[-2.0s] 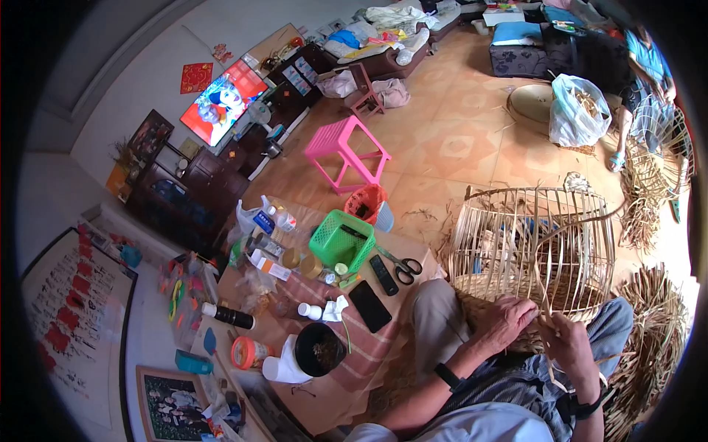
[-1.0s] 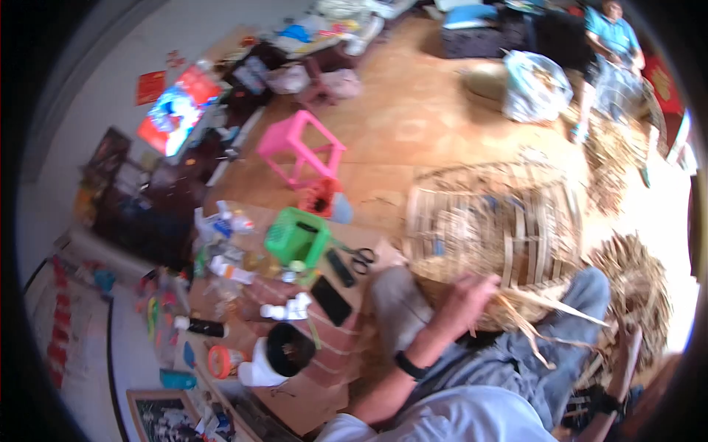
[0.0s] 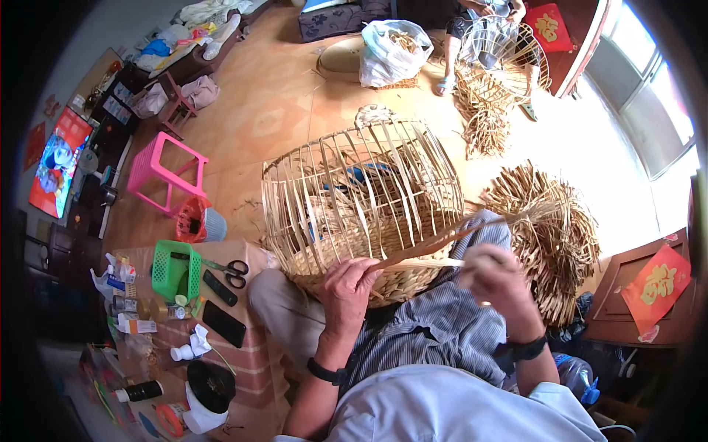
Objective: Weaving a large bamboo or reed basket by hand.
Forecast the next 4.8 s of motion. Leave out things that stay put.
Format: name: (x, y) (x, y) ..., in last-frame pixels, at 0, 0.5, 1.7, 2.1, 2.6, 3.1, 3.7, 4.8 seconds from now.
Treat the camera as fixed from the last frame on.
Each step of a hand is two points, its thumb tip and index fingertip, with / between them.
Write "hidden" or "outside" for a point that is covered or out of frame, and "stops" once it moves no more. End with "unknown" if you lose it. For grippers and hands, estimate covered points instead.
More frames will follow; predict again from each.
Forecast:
bunch of flat reed weaving strands: (418, 256) (386, 233) (412, 274) (404, 267) (416, 283) (434, 272) (422, 265) (420, 257)
left hand: (378, 273)/(373, 260) (404, 276)/(374, 242) (390, 284)/(379, 262) (370, 269)/(370, 254) (388, 268)/(382, 248) (401, 255)/(389, 256) (402, 255)/(401, 249) (406, 252)/(403, 249)
right hand: (479, 255)/(466, 262) (381, 202)/(379, 207) (434, 268)/(433, 259) (407, 282)/(414, 266) (426, 280)/(432, 293) (493, 295)/(494, 289) (411, 291)/(418, 275) (412, 261)/(421, 255)

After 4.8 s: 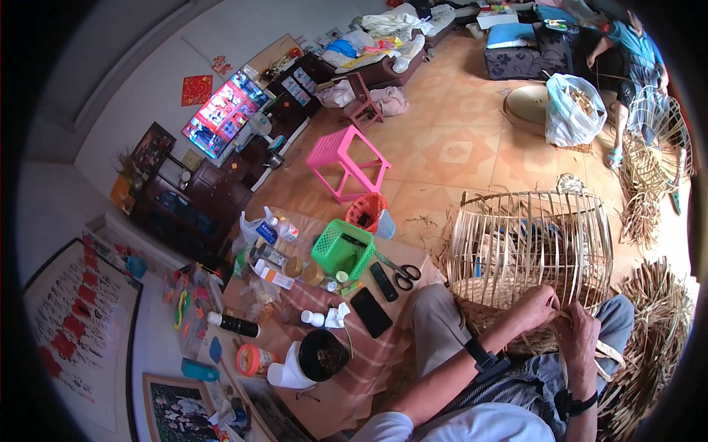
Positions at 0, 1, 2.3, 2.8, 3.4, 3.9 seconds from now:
large half-woven reed basket: (531, 267) (532, 267) (547, 261) stops
bunch of flat reed weaving strands: (564, 318) (559, 326) (552, 325) (552, 318) stops
left hand: (555, 311)/(553, 308) (551, 310)/(550, 310) (543, 305)/(541, 302) (546, 290)/(551, 280) (541, 309)/(539, 287) (543, 311)/(538, 304)
right hand: (558, 320)/(567, 317) (557, 325)/(566, 318) (558, 338)/(563, 329) (559, 303)/(568, 293) (571, 276)/(578, 275) (572, 287)/(577, 282)

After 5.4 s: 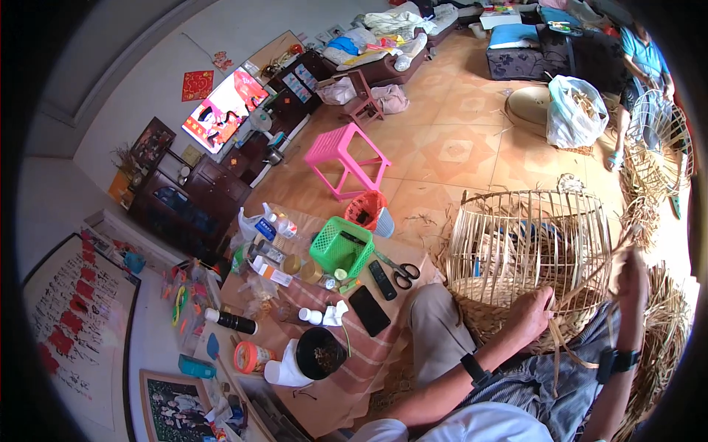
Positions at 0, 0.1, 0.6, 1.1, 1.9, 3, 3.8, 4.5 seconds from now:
bunch of flat reed weaving strands: (566, 307) (570, 306) (567, 303) (563, 303) (561, 311) (560, 318) stops
left hand: (551, 309)/(546, 301) (552, 308)/(548, 301) (559, 307)/(554, 305) (557, 304)/(554, 303) (559, 312)/(555, 311) (548, 323)/(552, 313) (547, 320)/(545, 320) (550, 313)/(551, 305)
right hand: (635, 251)/(630, 253) (656, 245)/(652, 241) (578, 306)/(585, 285) (573, 301)/(577, 289) (567, 320)/(567, 312) (562, 326)/(569, 314) stops

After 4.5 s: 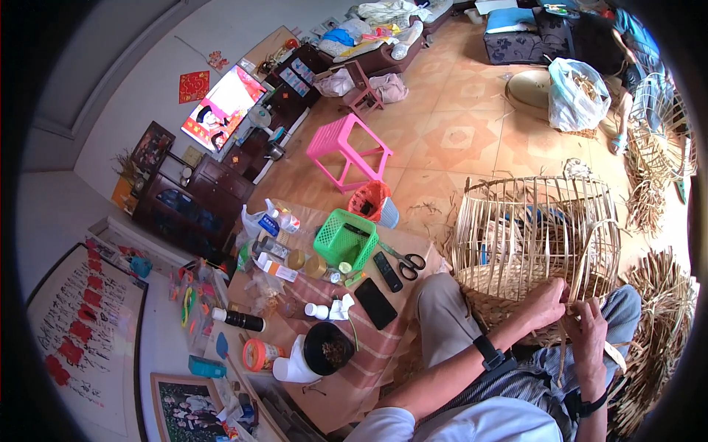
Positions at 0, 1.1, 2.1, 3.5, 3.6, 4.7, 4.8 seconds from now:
large half-woven reed basket: (535, 255) (536, 254) (552, 255) (552, 252) (550, 253) (556, 250) (556, 249)
bunch of flat reed weaving strands: (570, 308) (564, 316) (573, 341) (563, 308) (561, 308) (565, 309) (565, 317)
left hand: (559, 302)/(560, 293) (560, 306)/(548, 303) (487, 268)/(493, 260) (553, 303)/(554, 296) stops
right hand: (568, 319)/(577, 307) (566, 340)/(574, 339) (565, 391)/(578, 391) (563, 315)/(573, 311) (559, 313)/(570, 312) (562, 318)/(577, 303) (573, 320)/(586, 302)

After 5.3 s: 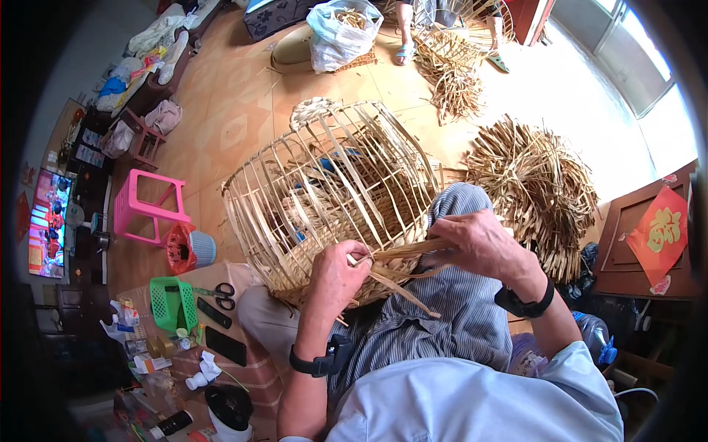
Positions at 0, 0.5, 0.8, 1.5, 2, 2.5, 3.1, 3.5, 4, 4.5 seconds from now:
large half-woven reed basket: (330, 202) (330, 202) (328, 208) (325, 210) (321, 222) (325, 219) (324, 220) (327, 217) (319, 220) (315, 218)
bunch of flat reed weaving strands: (400, 256) (400, 252) (397, 257) (391, 232) (385, 221) (390, 223) (408, 250) (408, 236) (378, 256) (379, 257)
left hand: (367, 262)/(363, 253) (334, 264)/(340, 238) (377, 280)/(374, 248) (375, 256)/(369, 244) (383, 255)/(379, 246) (391, 257)/(380, 236) (396, 265)/(386, 247) (393, 237)/(382, 242) (359, 258)/(347, 274) (358, 263)/(350, 261)
right hand: (435, 255)/(450, 241) (403, 286)/(414, 265) (414, 290)/(425, 283) (383, 228)/(384, 234) (377, 221)/(382, 219) (393, 227)/(393, 207) (422, 261)/(428, 253) (421, 206)/(427, 210) (405, 228)/(403, 236) (405, 221)/(403, 230)

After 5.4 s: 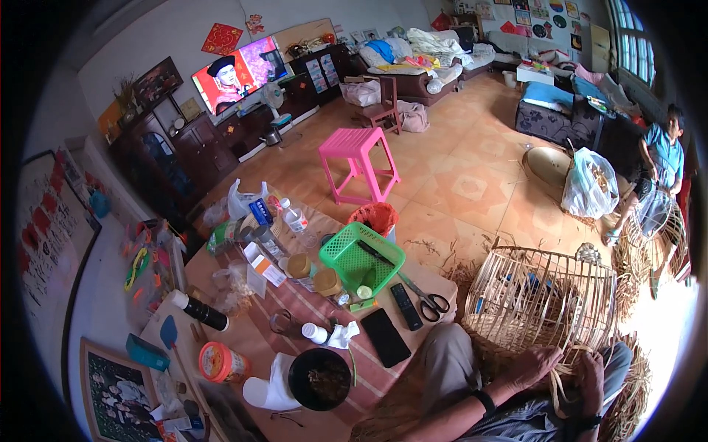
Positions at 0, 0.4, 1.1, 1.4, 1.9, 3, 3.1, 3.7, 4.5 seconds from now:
large half-woven reed basket: (539, 309) (542, 310) (549, 317) stops
right hand: (588, 352)/(583, 360) (584, 353)/(580, 366) (579, 353)/(573, 364) stops

